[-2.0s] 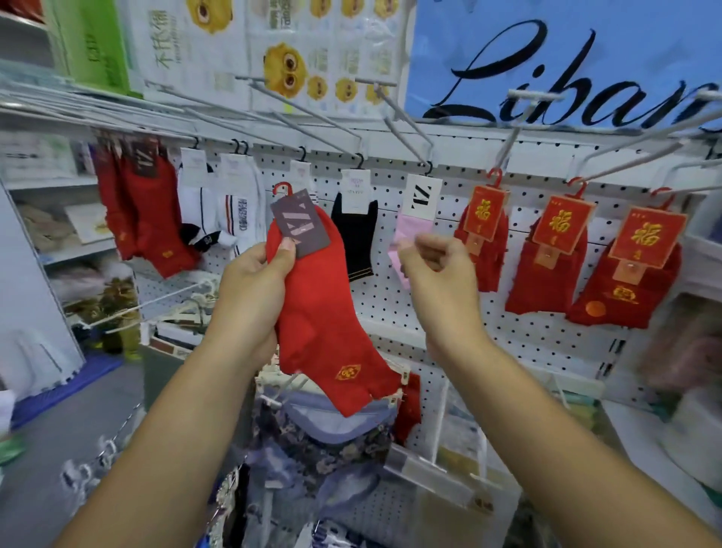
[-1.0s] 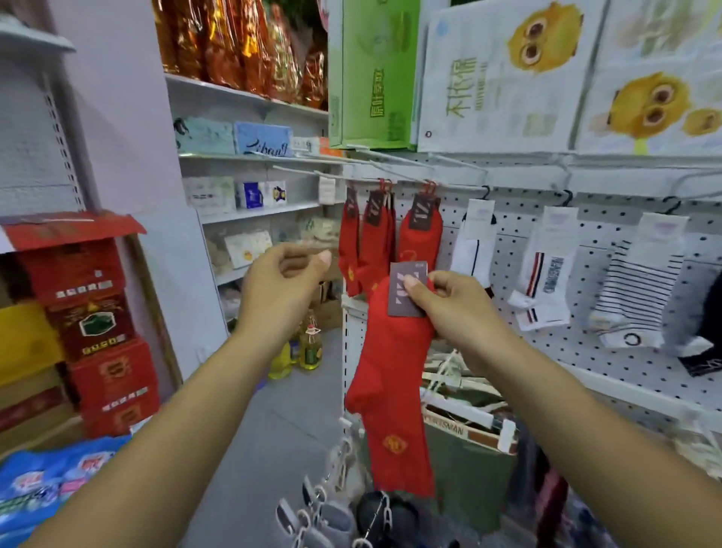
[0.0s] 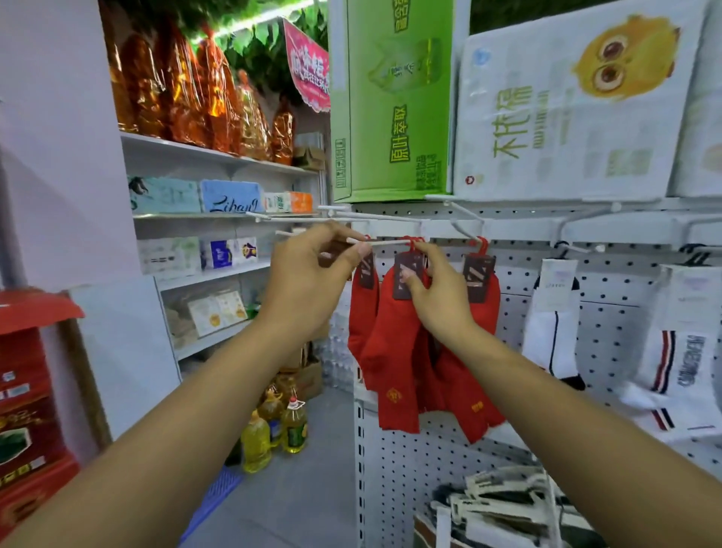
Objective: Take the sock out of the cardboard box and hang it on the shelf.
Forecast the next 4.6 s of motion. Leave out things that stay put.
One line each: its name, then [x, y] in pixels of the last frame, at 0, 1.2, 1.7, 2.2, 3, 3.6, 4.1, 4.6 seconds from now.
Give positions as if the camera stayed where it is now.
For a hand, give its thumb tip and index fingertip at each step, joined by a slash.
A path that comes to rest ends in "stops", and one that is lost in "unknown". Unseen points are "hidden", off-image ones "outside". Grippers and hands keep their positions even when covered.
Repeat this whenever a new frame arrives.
left hand: [363, 246]/[364, 244] outside unknown
right hand: [406, 273]/[415, 245] outside unknown

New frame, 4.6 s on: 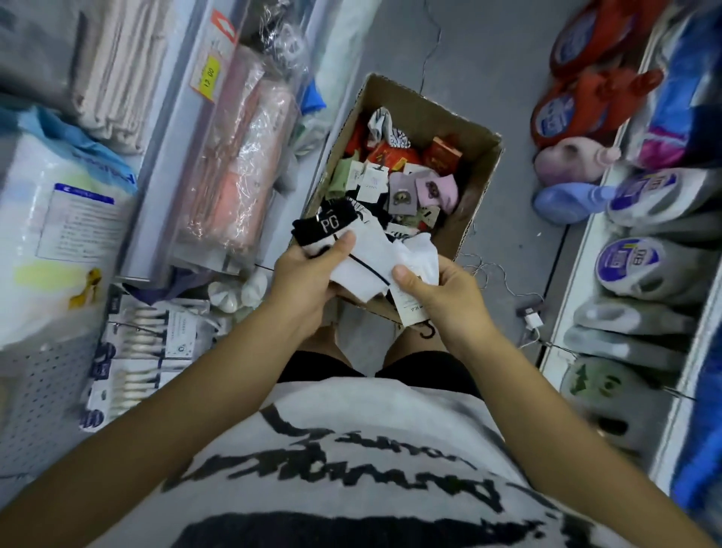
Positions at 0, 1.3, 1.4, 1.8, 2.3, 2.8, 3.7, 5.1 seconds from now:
white sock with black trim: [415, 266] [528, 248] [543, 250] [550, 243] [516, 370] outside hidden hidden
white sock with black trim and sticker: [352, 254] [391, 344] [403, 354] [529, 387] [446, 504] outside hidden hidden
left hand: [351, 240]/[344, 236] [363, 310]/[341, 290] [378, 314]/[350, 294] [455, 327]/[397, 264] [319, 419]/[267, 414] outside unknown
right hand: [395, 269]/[398, 264] [515, 205]/[500, 203] [523, 183]/[510, 199] [557, 154]/[532, 189] [449, 256]/[466, 289] outside unknown

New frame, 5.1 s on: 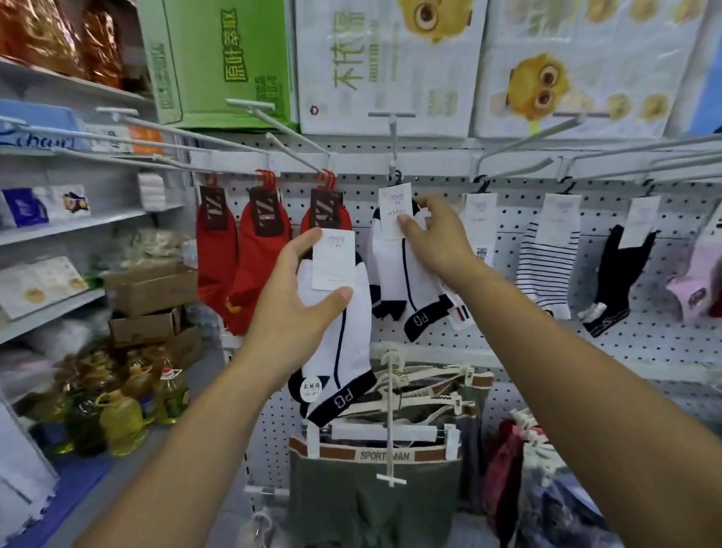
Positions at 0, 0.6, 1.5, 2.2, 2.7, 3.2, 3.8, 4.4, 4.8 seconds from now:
white sock with black trim: [404, 269] [394, 267] [387, 207] hidden hidden hidden hidden hidden hidden
white sock with black trim and sticker: [335, 328] [339, 329] [393, 297] [406, 268] [403, 264] [391, 278] hidden hidden hidden
left hand: [346, 286]/[321, 228] [349, 292]/[326, 245] [407, 271]/[392, 217] [404, 179]/[404, 171] [373, 256]/[375, 242] [418, 422]/[418, 390] unknown
right hand: [401, 213]/[410, 203] [391, 315]/[393, 307] [415, 244]/[411, 242] [393, 219]/[408, 217] [398, 290]/[413, 284] [430, 405]/[444, 379] unknown

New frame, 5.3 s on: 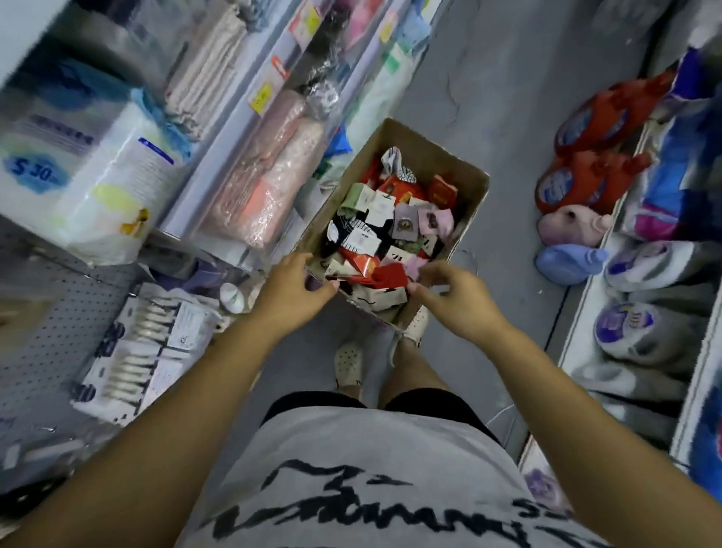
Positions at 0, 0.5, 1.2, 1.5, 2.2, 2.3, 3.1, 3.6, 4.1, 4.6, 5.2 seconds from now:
pink bear sock: [437, 221] [427, 215] [427, 216] [404, 233] [385, 269] [396, 271] [309, 453] outside outside outside hidden
lavender bear sock: [406, 223] [406, 223] [404, 187] [388, 181] [346, 271] [363, 302] [261, 492] outside outside outside hidden
left hand: [336, 285]/[315, 258] [344, 212]/[322, 206] [339, 209]/[326, 202] [367, 159]/[377, 187] [364, 252]/[368, 244] [367, 261]/[371, 261] outside/[224, 483] outside outside unknown
right hand: [410, 286]/[418, 272] [420, 205]/[424, 200] [419, 194]/[424, 197] [409, 206]/[402, 204] [372, 299]/[400, 246] [388, 298]/[405, 259] [277, 472]/[270, 456] outside outside unknown

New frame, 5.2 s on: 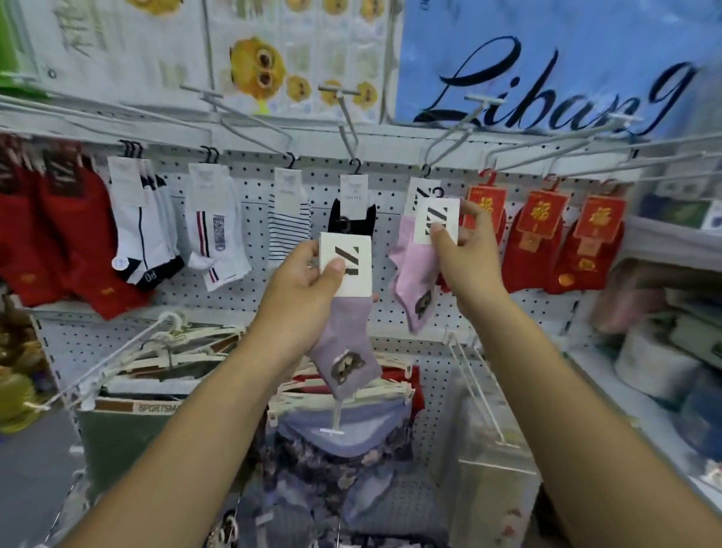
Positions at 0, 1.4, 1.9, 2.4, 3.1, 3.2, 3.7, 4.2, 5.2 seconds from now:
pink bear sock: [421, 271] [401, 237] [401, 237] [401, 237] hidden hidden hidden hidden hidden
lavender bear sock: [344, 328] [423, 267] [423, 249] stops
left hand: [340, 259]/[347, 245] [369, 191]/[345, 173] [368, 188]/[359, 153] [364, 218]/[354, 183] outside outside outside outside outside
right hand: [437, 225]/[455, 204] [445, 198]/[446, 185] [431, 182]/[438, 166] [430, 216]/[457, 185] outside outside unknown

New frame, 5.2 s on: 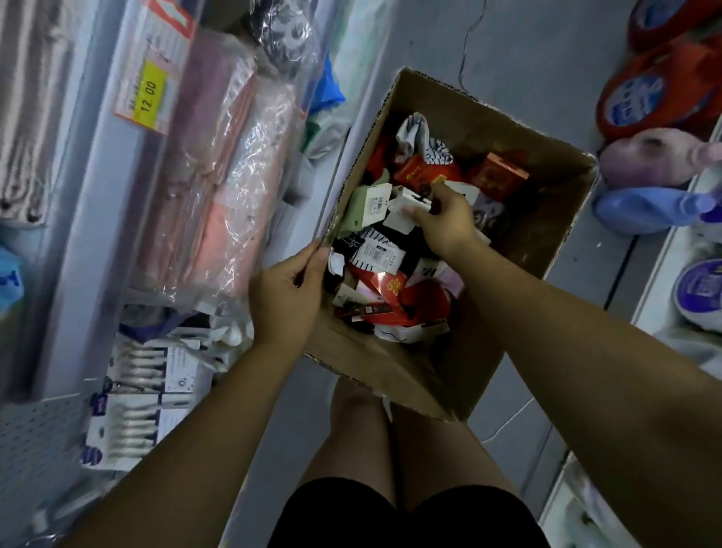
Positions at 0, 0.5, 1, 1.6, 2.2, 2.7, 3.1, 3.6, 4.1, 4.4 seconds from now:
black sock with white label: [400, 226] [456, 263] [465, 411] outside hidden hidden hidden hidden hidden hidden
black sock with white label: [420, 224] [484, 279] [531, 429] outside outside hidden hidden hidden hidden hidden
left hand: [324, 252]/[318, 238] [343, 278]/[328, 245] [483, 416]/[482, 388] outside unknown
right hand: [405, 208]/[417, 208] [502, 247]/[507, 265] [577, 369]/[544, 346] outside unknown

